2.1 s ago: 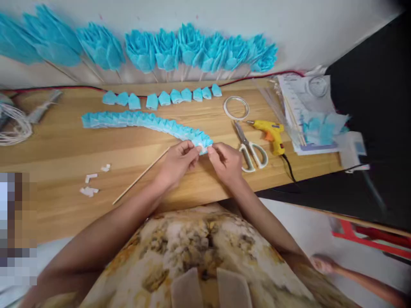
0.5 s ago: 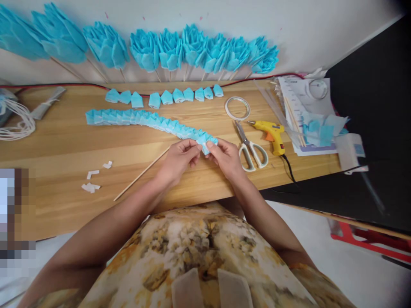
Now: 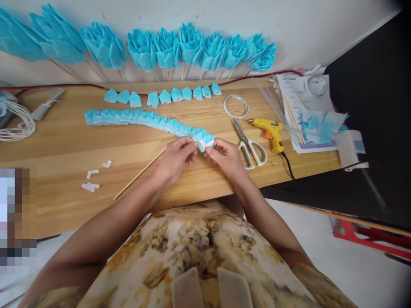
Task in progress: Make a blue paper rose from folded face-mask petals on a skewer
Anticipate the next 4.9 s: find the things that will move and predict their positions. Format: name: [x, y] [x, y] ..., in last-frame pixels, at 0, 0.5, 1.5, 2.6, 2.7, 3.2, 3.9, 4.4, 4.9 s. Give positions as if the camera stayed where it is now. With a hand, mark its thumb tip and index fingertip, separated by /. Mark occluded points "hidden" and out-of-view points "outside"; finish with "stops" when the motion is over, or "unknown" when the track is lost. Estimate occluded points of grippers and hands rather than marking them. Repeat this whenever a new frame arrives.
left hand: [201, 143]/[195, 150] [194, 133]/[189, 146] [200, 151]/[203, 154] [207, 142]/[201, 154] [207, 142]/[197, 152] [206, 147]/[195, 153] [203, 140]/[194, 150] [203, 148]/[194, 154] [203, 149]/[194, 155]

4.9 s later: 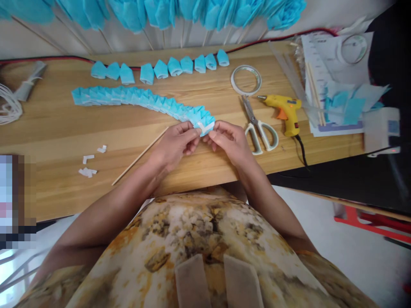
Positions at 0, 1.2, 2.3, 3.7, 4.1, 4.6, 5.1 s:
left hand: [205, 131]/[194, 138] [204, 131]/[196, 137] [201, 126]/[199, 134] [200, 134]/[202, 141] [197, 127]/[201, 133] [200, 130]/[202, 131] [199, 132]/[202, 137]
right hand: [205, 131]/[210, 139] [213, 124]/[211, 133] [209, 128]/[215, 137] [205, 132]/[213, 140] stops

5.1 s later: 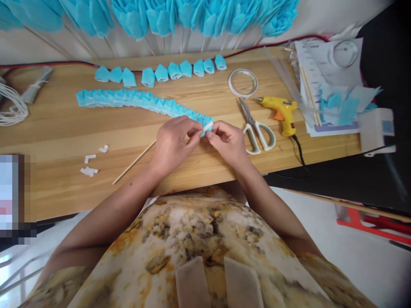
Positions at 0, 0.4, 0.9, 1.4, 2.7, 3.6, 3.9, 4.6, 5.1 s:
small white tape backing piece: [204, 129] [200, 129] [138, 112] [90, 151] hidden hidden hidden hidden hidden
left hand: [198, 132]/[200, 137] [195, 129]/[196, 133] [133, 113]/[131, 116] [85, 146]/[90, 155] [204, 122]/[204, 131] [202, 116]/[204, 122] [206, 121]/[205, 126] [203, 135]/[201, 141] [199, 133]/[199, 138]
right hand: [204, 133]/[212, 140] [204, 134]/[208, 140] [205, 133]/[208, 140] [205, 133]/[210, 138] [205, 135]/[210, 141] [205, 134]/[202, 136] [209, 126]/[205, 135] stops

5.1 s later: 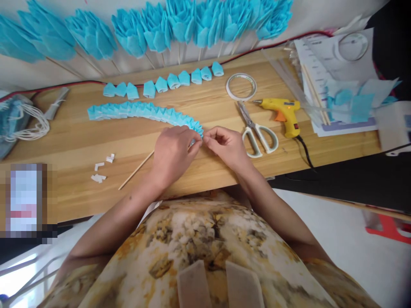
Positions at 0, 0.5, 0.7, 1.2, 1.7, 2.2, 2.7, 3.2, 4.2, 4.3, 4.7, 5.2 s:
wooden skewer: [139, 168] [139, 168] [139, 168] [139, 168] [139, 168] [139, 168] [139, 168] [139, 168] [139, 168] [139, 168] [136, 168] [146, 187]
small white tape backing piece: hidden hidden hidden [201, 140] hidden hidden hidden [201, 140] [97, 149] [83, 154] [92, 164] hidden
left hand: [197, 139]/[198, 143] [197, 140]/[197, 144] [197, 138]/[198, 143] [196, 140]/[199, 144] [196, 143]/[198, 144] [195, 141]/[199, 146] [195, 142]/[199, 144] [198, 140]/[199, 146] [88, 151]/[96, 151] [73, 156]/[85, 157] [93, 165]/[93, 164] [102, 163]/[116, 163]
right hand: [203, 139]/[204, 142] [202, 137]/[205, 142] [202, 136]/[205, 142] [202, 138]/[202, 142] [202, 138]/[203, 143] [203, 139]/[203, 143] [203, 139]/[203, 143] [203, 139]/[203, 143] [223, 132]/[216, 120] [221, 133]/[212, 118] [162, 144]/[162, 145] [184, 167]/[188, 171]

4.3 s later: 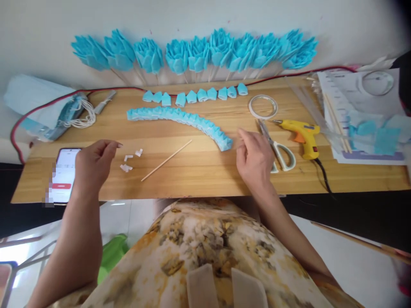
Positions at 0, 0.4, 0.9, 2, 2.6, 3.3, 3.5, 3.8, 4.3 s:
wooden skewer: [166, 161] [161, 164] [170, 181] [209, 153] [210, 152] [207, 154] [203, 158] [200, 160] [200, 162]
small white tape backing piece: [120, 145] [124, 154] hidden hidden hidden hidden hidden hidden hidden
left hand: [114, 144]/[121, 147] [124, 155]/[124, 154] [132, 155]/[142, 157] [196, 160]/[205, 155] [197, 159]/[204, 155] [200, 157]/[201, 156] [195, 162]/[198, 159] [194, 163]/[196, 160] [192, 164]/[196, 162]
right hand: [242, 144]/[235, 130] [185, 147]/[184, 148] [203, 170]/[206, 175] [241, 150]/[229, 133] [242, 151]/[228, 133] [250, 147]/[239, 130] [247, 157]/[234, 156] [230, 168]/[219, 164] [229, 169]/[218, 165]

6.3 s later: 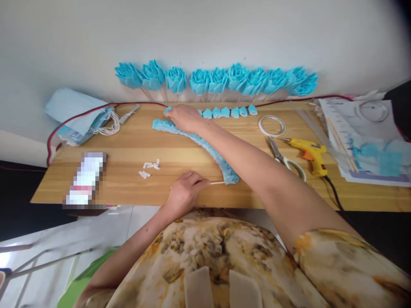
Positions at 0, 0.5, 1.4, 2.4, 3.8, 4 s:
long strip of folded blue petals: [203, 143] [204, 143] [219, 128] [221, 151] [224, 143] [224, 143]
wooden skewer: [208, 184] [209, 185] [202, 177] [202, 193] [199, 185] [198, 185]
left hand: [201, 183]/[210, 183] [201, 184]/[210, 184] [197, 175]/[205, 176] [192, 188]/[204, 192] [195, 184]/[199, 183] [194, 183]/[199, 182]
right hand: [171, 117]/[167, 120] [169, 113]/[166, 116] [225, 71]/[218, 74] [222, 105]/[219, 107] [332, 165]/[325, 163] [315, 167]/[311, 167]

